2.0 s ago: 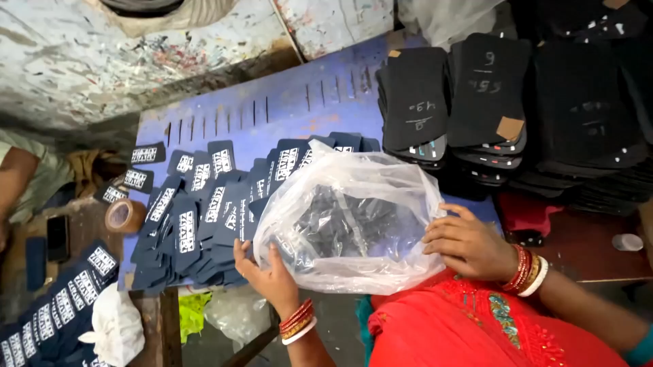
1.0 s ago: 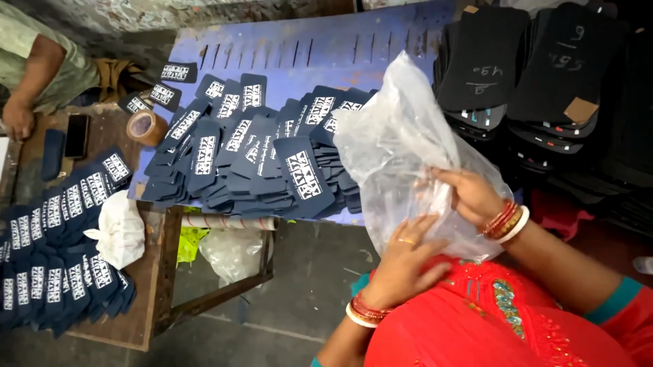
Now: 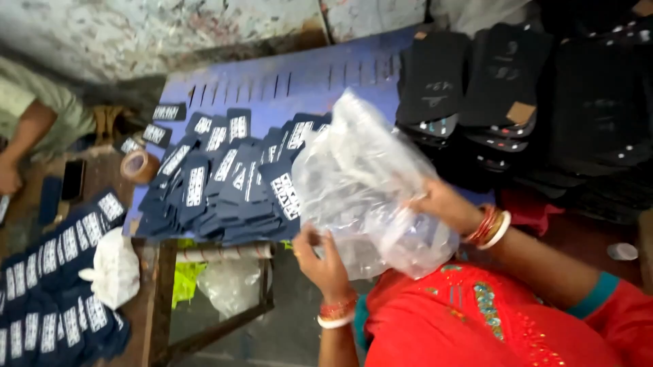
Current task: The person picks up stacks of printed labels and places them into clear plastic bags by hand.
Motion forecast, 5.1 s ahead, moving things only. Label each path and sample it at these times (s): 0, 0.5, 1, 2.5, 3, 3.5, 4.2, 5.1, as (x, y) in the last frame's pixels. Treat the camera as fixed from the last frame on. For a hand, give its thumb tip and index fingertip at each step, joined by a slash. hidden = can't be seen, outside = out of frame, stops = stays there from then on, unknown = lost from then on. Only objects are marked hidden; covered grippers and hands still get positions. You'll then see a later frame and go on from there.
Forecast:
clear plastic bag: (369, 194) (361, 209) (330, 216) (291, 185) (298, 214) (327, 190) (338, 191) (335, 183)
left hand: (325, 233)/(307, 225) (314, 242)/(288, 226) (360, 225)/(363, 208) (272, 238)/(277, 222) (205, 234)/(223, 199) (380, 260)/(333, 237) (312, 257)/(315, 249) (393, 242)/(408, 211)
right hand: (405, 206)/(393, 179) (415, 199)/(420, 164) (389, 280)/(370, 257) (404, 127)/(405, 82) (342, 200)/(335, 185) (349, 150)/(348, 155) (360, 142)/(359, 146) (495, 136)/(493, 127)

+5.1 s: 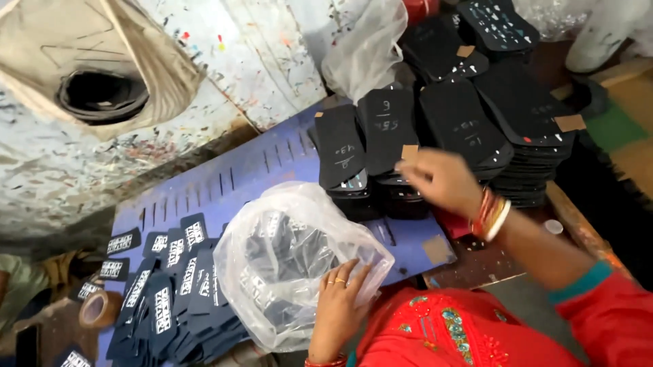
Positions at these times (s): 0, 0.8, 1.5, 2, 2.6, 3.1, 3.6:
clear plastic bag: (296, 263) (293, 260) (289, 275) stops
black fabric piece marked 6/550 with brown tape tab: (389, 131) (396, 121) (320, 219) (335, 234) (317, 260) (302, 306) (317, 302)
left hand: (368, 297)/(369, 264) (357, 298)/(350, 260) (343, 245)/(352, 229) (347, 255)/(355, 239) (350, 266)/(355, 262) (342, 287)/(337, 281) (335, 291)/(336, 286)
right hand: (405, 177)/(401, 170) (419, 135)/(421, 131) (402, 236)/(400, 224) (390, 243)/(390, 237) (395, 265)/(383, 255) unknown

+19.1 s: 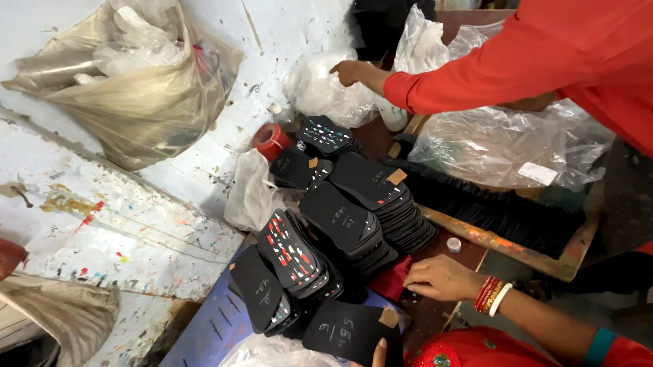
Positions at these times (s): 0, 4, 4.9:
right hand: (412, 290)/(409, 286) (448, 202)/(428, 208) (433, 255)/(426, 257)

